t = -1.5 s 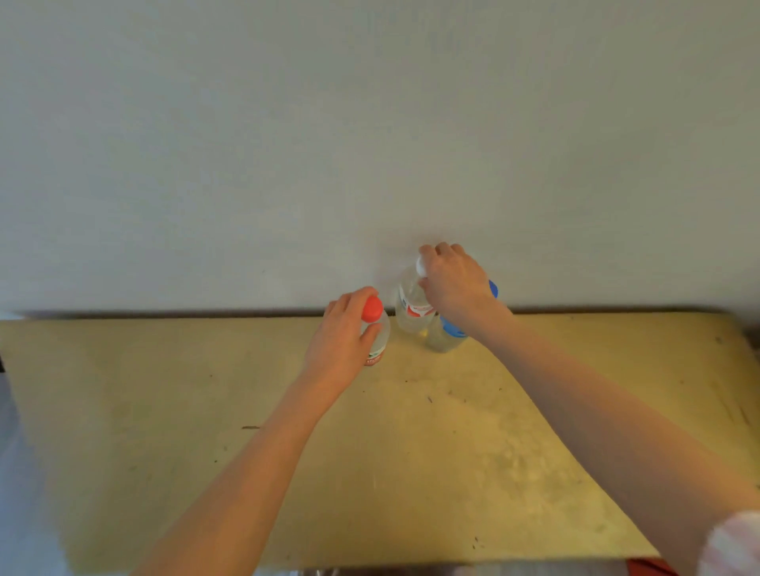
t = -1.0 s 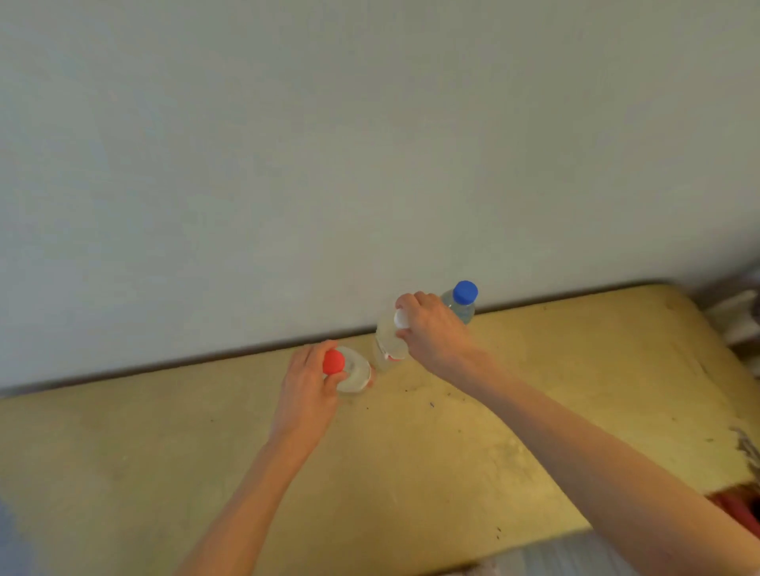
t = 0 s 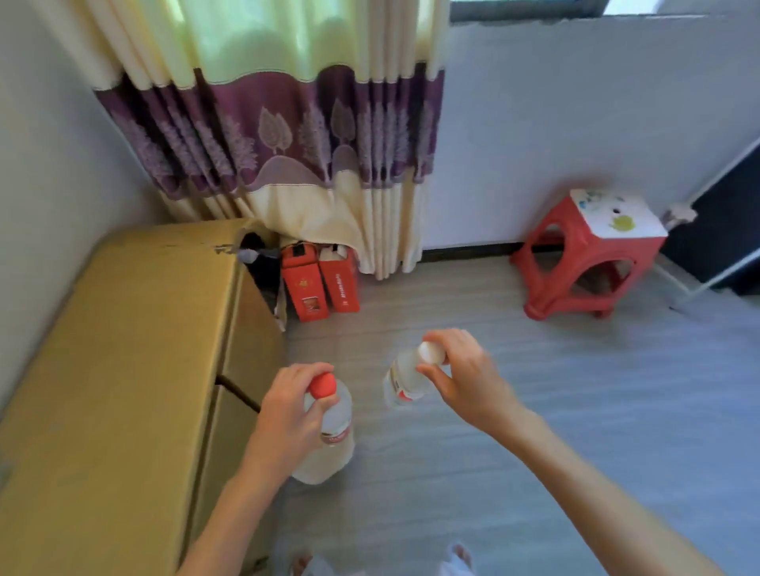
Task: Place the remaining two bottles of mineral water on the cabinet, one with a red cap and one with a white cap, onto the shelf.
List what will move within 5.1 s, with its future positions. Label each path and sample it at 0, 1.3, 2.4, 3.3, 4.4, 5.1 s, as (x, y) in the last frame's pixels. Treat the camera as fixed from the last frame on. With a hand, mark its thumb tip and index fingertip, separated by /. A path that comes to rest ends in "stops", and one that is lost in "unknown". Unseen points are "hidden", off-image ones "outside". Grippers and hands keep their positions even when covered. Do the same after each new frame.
red-capped water bottle: (331, 413) outside outside outside outside outside
white-capped water bottle: (408, 375) outside outside outside outside outside
left hand: (328, 400)/(332, 371) outside outside outside outside outside
right hand: (419, 366)/(424, 346) outside outside outside outside outside

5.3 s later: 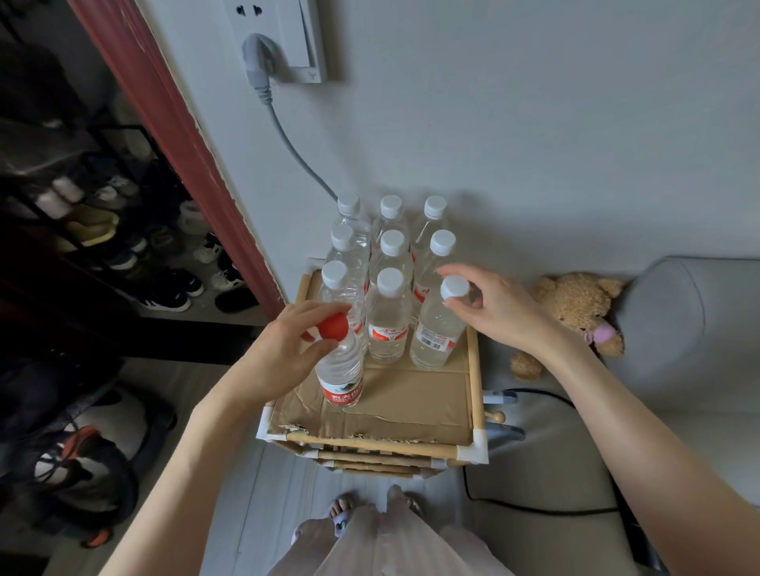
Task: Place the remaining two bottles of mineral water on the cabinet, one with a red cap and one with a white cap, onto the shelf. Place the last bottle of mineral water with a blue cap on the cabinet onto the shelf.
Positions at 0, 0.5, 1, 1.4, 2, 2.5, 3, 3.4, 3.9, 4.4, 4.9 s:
red-capped water bottle: (340, 363) (329, 358) (320, 368) (320, 374) (339, 363) (334, 356) stops
left hand: (339, 342)/(355, 305) (336, 333)/(336, 299) (334, 331)/(323, 302) (330, 333)/(318, 302) (338, 328)/(323, 309) (340, 358)/(319, 319) (358, 379)/(325, 363) (360, 376)/(321, 368) (357, 379)/(321, 361) (344, 406)/(305, 372) outside
right hand: (443, 297)/(438, 270) (447, 294)/(456, 276) (443, 294)/(443, 272) (444, 294)/(444, 271) (432, 330)/(456, 285) (433, 334)/(453, 295) (423, 349)/(452, 326) (422, 347)/(439, 331) (423, 352)/(441, 336) (426, 379)/(452, 348) outside/(206, 487)

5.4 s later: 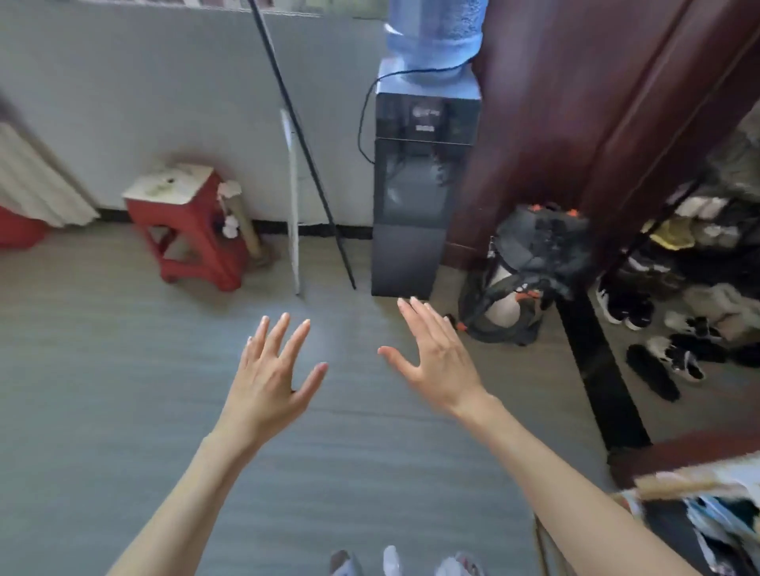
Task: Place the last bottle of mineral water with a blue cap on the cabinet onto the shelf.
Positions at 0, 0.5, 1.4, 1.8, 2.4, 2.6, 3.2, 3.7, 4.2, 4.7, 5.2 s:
left hand: (326, 364)/(305, 321) (13, 325)/outside outside outside outside outside outside outside outside outside outside
right hand: (382, 347)/(400, 297) (70, 292)/(70, 248) outside outside outside outside outside outside outside outside outside

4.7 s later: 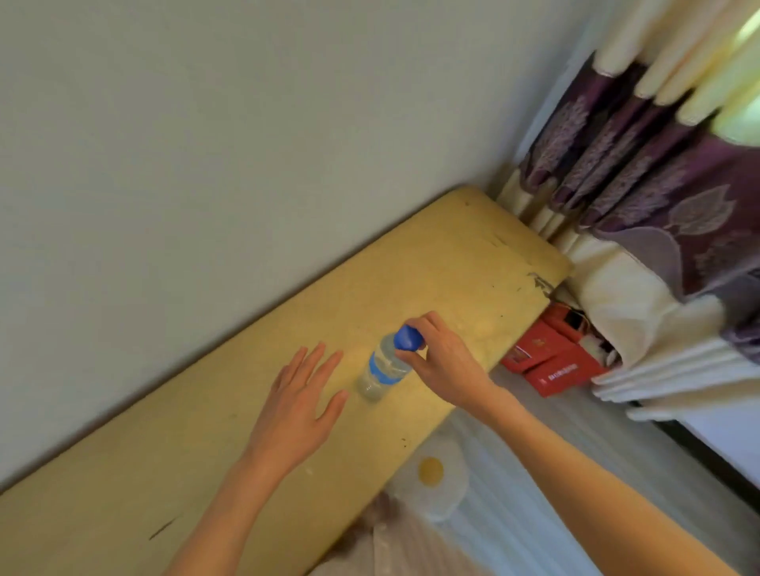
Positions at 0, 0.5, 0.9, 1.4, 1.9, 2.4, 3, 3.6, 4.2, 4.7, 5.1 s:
blue-capped water bottle: (389, 362) outside outside hidden hidden hidden hidden hidden hidden hidden hidden
left hand: (348, 391)/(338, 353) outside outside unknown
right hand: (397, 348)/(402, 327) outside unknown

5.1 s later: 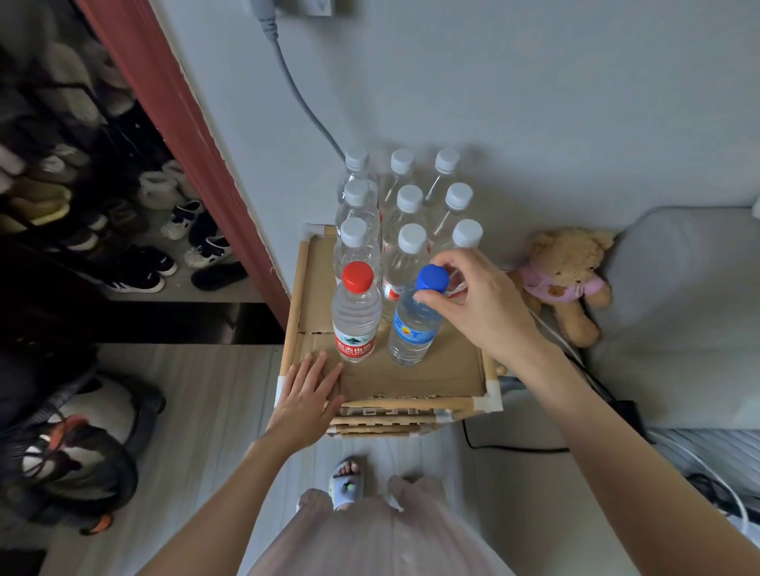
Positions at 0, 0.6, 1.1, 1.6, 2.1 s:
left hand: (345, 394)/(338, 361) (340, 396)/(337, 356) (349, 374)/(333, 341) (358, 347)/(336, 327) (356, 348)/(334, 333)
right hand: (417, 293)/(432, 269) (409, 306)/(406, 255) (408, 323)/(446, 261) (391, 351)/(404, 319) (388, 346)/(409, 314)

